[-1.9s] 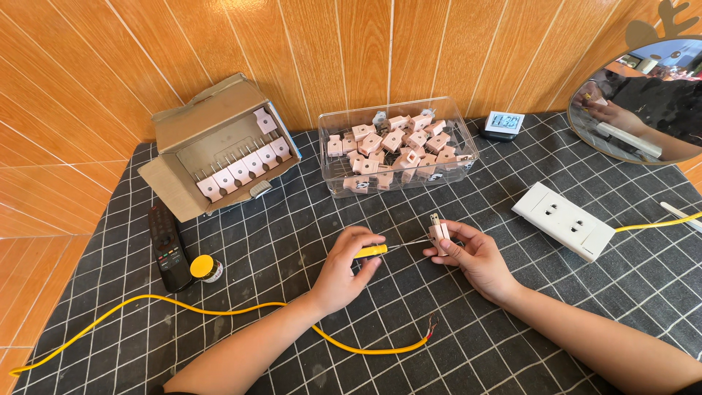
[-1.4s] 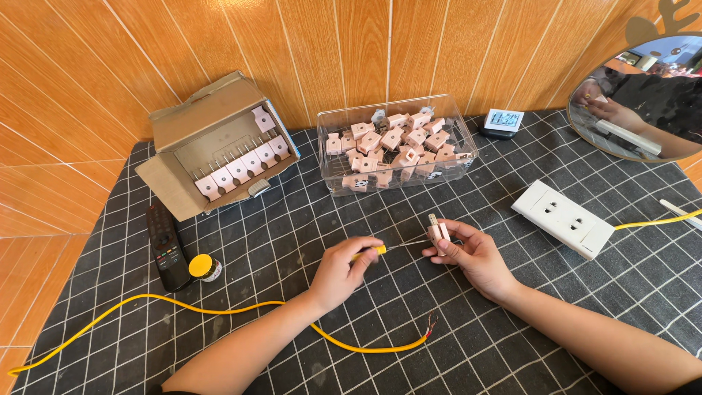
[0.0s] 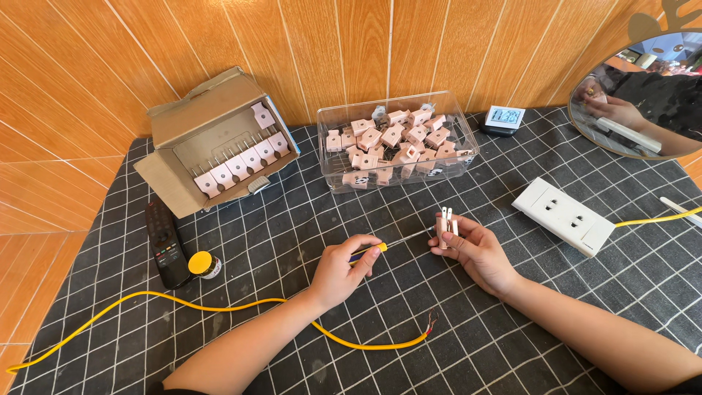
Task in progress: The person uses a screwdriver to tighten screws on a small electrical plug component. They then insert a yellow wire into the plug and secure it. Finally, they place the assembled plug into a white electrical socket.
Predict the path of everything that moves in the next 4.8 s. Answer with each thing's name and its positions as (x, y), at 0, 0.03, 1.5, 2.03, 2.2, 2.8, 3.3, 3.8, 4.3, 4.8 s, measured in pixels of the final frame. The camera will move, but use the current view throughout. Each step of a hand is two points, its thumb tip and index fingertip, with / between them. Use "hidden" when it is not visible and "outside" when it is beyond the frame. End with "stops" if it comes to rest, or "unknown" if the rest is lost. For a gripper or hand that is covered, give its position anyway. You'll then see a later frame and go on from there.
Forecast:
pink plug casing half: (441, 232) (441, 231) (441, 202) stops
pink plug casing half: (454, 228) (454, 228) (480, 198) (485, 183) stops
metal plug prong: hidden hidden (460, 229) (457, 226) (446, 223) (446, 228) (443, 227) (441, 233) stops
right hand: (442, 233)/(435, 214) (442, 234)/(435, 215) (479, 198)/(481, 175) (458, 229)/(455, 225) (449, 225)/(443, 223) (446, 225)/(440, 231) (444, 225)/(439, 226) (447, 230)/(442, 227) (445, 237)/(442, 234) (443, 239)/(442, 234)

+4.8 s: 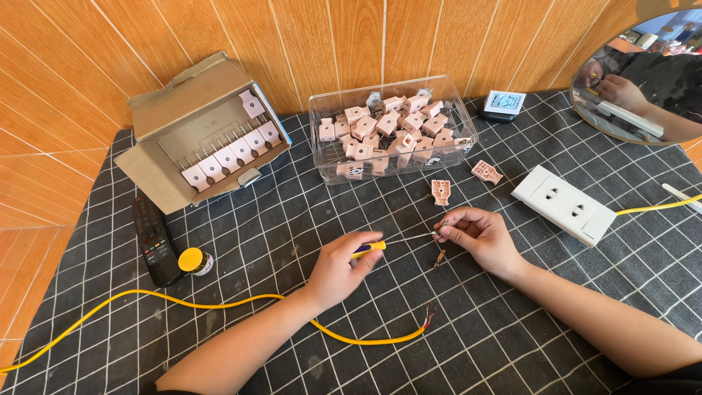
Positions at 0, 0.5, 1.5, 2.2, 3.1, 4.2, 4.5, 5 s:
metal plug prong: (439, 229) (438, 229) (439, 228) (439, 227) (415, 245) stops
metal plug prong: (439, 258) (439, 258) (439, 258) (439, 258) (437, 259) (429, 252) (432, 240) (437, 222)
left hand: (379, 250)/(384, 236) (374, 248)/(385, 236) (377, 249)/(385, 235) (364, 237)/(372, 235) (366, 237)/(374, 233) (366, 236)/(374, 234) (366, 236)/(374, 234) (378, 246)/(383, 235)
right hand: (442, 231)/(442, 226) (442, 229)/(442, 224) (441, 228)/(440, 224) (444, 222)/(441, 220) (439, 261)/(438, 257) (432, 251)/(425, 246) (431, 252)/(426, 251) (441, 225)/(434, 222)

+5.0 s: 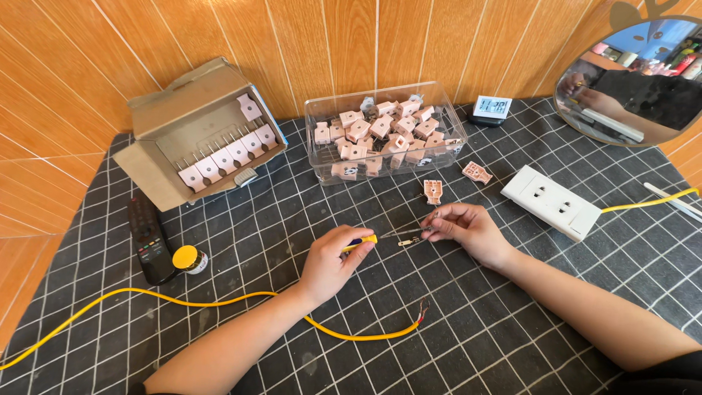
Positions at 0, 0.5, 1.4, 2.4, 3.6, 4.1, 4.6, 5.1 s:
metal plug prong: (430, 222) (431, 225) (430, 222) (430, 224) (429, 222) (429, 222) (425, 234) (423, 249)
left hand: (372, 241)/(376, 231) (373, 241)/(377, 233) (377, 247)/(379, 232) (375, 247)/(376, 232) (361, 239)/(356, 232) (387, 345)/(379, 328) (395, 285)/(403, 282) (397, 291)/(403, 287)
right hand: (433, 222)/(426, 221) (433, 225)/(429, 221) (431, 224)/(430, 221) (429, 224)/(428, 222) (428, 222)/(426, 219) (433, 225)/(430, 222) (427, 234)/(420, 231) (425, 247)/(420, 242)

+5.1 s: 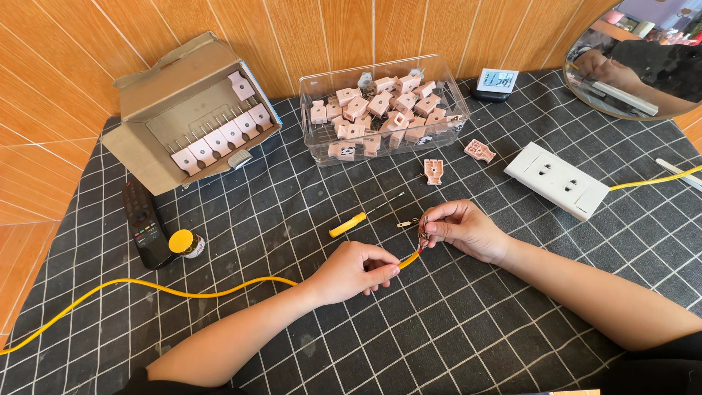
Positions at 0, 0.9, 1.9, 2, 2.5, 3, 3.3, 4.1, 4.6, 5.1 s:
yellow and blue screwdriver: (361, 217) (361, 217) (364, 206) (365, 205) (371, 221) (371, 223) (370, 222) (373, 222) (370, 221) (374, 262)
metal plug prong: (423, 229) (424, 230) (431, 201) (432, 201) (431, 203) (428, 204) (428, 205) (430, 205) (431, 202) (414, 182)
yellow electrical cable: (268, 279) (268, 281) (273, 262) (274, 261) (277, 260) (276, 260) (276, 258) stops
left hand: (396, 272)/(402, 268) (395, 272)/(402, 268) (352, 213)/(359, 204) (357, 210)/(358, 202) (366, 221)/(372, 216) (366, 221)/(373, 217) (363, 220)/(370, 215) (369, 222)/(377, 218) (373, 227)/(373, 215) (382, 253)/(379, 244)
right hand: (425, 228)/(419, 223) (425, 229)/(418, 221) (434, 199)/(428, 195) (434, 199)/(429, 195) (431, 201)/(428, 197) (429, 202)/(426, 199) (428, 204)/(425, 201) (430, 203)/(426, 201) (430, 199)/(427, 197) (428, 209)/(424, 196)

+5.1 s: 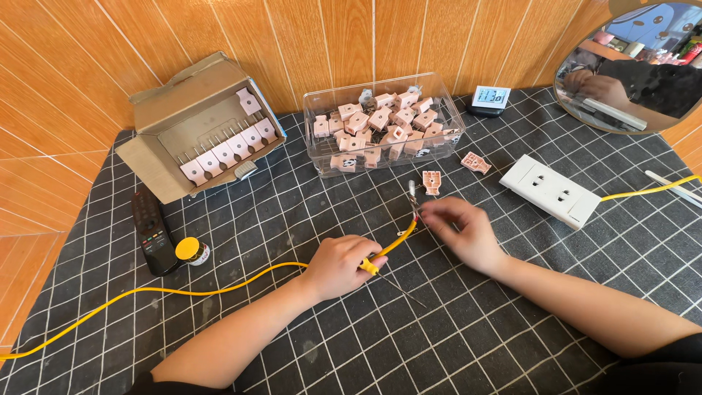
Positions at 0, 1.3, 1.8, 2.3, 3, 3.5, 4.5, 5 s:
yellow and blue screwdriver: (374, 271) (377, 276) (375, 278) (375, 277) (375, 272) (375, 268) (372, 234) (371, 231)
metal plug prong: (403, 233) (432, 211) (430, 213) stops
metal plug prong: (412, 193) (423, 204) (425, 208) (423, 208) (426, 205) (423, 204) (419, 206) (420, 209)
left hand: (382, 262)/(380, 253) (386, 269)/(385, 259) (386, 271)/(383, 264) (386, 271)/(383, 263) (382, 269)/(383, 264) (380, 268)/(382, 257) (367, 232)/(370, 230) (368, 230)/(374, 221)

